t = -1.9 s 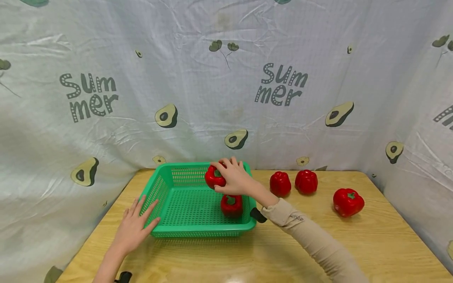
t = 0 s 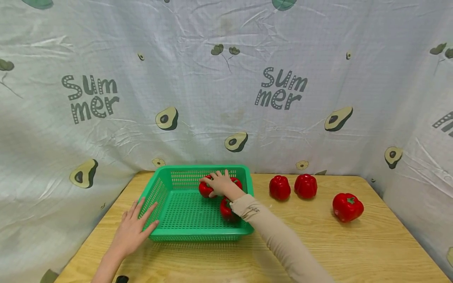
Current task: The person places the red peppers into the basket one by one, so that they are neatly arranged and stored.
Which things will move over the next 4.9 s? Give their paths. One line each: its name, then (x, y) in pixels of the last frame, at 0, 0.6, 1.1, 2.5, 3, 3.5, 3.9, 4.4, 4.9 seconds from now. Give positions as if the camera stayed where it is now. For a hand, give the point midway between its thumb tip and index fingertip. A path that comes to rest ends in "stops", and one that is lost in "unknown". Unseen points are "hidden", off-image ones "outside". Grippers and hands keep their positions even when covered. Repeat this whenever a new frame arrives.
right hand: (201, 188) (203, 188) (205, 187) (214, 194) (226, 207) (241, 212) (251, 213) (267, 206) (278, 197)

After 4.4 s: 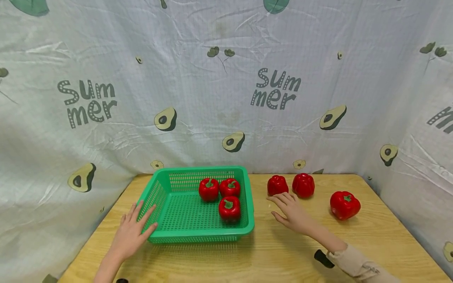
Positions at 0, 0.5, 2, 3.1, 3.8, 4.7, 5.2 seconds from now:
right hand: (265, 205) (275, 197) (274, 186) (275, 186) (275, 188) (273, 192) (274, 194)

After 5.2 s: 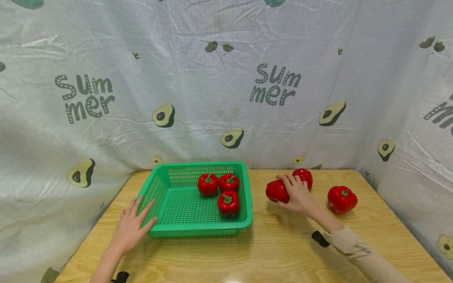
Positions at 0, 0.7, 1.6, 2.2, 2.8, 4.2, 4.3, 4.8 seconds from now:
red bell pepper: (278, 191) (270, 190) (241, 188) (220, 196) (213, 197) (207, 198) stops
right hand: (273, 189) (261, 188) (232, 188) (211, 195) (204, 198) (196, 202) (197, 202) (197, 207)

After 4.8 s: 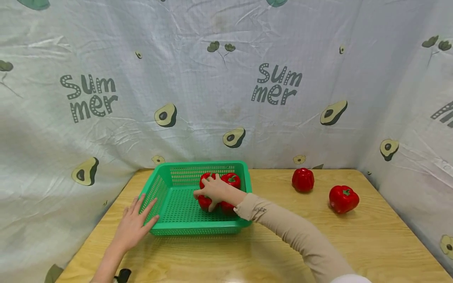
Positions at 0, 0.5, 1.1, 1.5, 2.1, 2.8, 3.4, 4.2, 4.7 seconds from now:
right hand: (198, 205) (200, 204) (200, 199) (204, 196) (227, 195) (253, 195) (276, 192) (292, 178) (289, 177)

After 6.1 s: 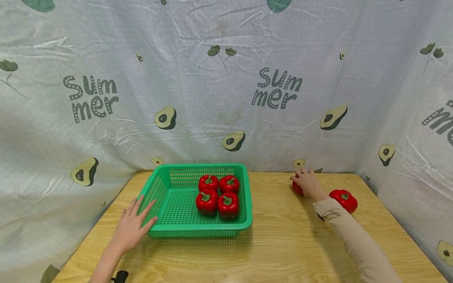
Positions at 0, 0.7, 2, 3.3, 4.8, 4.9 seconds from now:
red bell pepper: (302, 184) (298, 183) (294, 184) (281, 185) (236, 180) (232, 180)
right hand: (294, 184) (287, 183) (285, 185) (270, 185) (227, 178) (223, 178)

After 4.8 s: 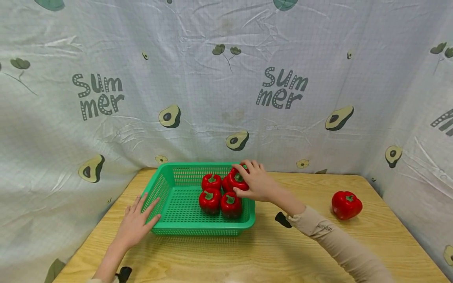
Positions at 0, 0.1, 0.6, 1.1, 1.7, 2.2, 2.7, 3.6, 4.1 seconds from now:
red bell pepper: (239, 179) (236, 179) (222, 179) (209, 175) (197, 178) (192, 180) (190, 184) stops
right hand: (230, 177) (226, 178) (210, 179) (198, 175) (186, 176) (178, 183) (179, 190) (181, 193) (183, 190)

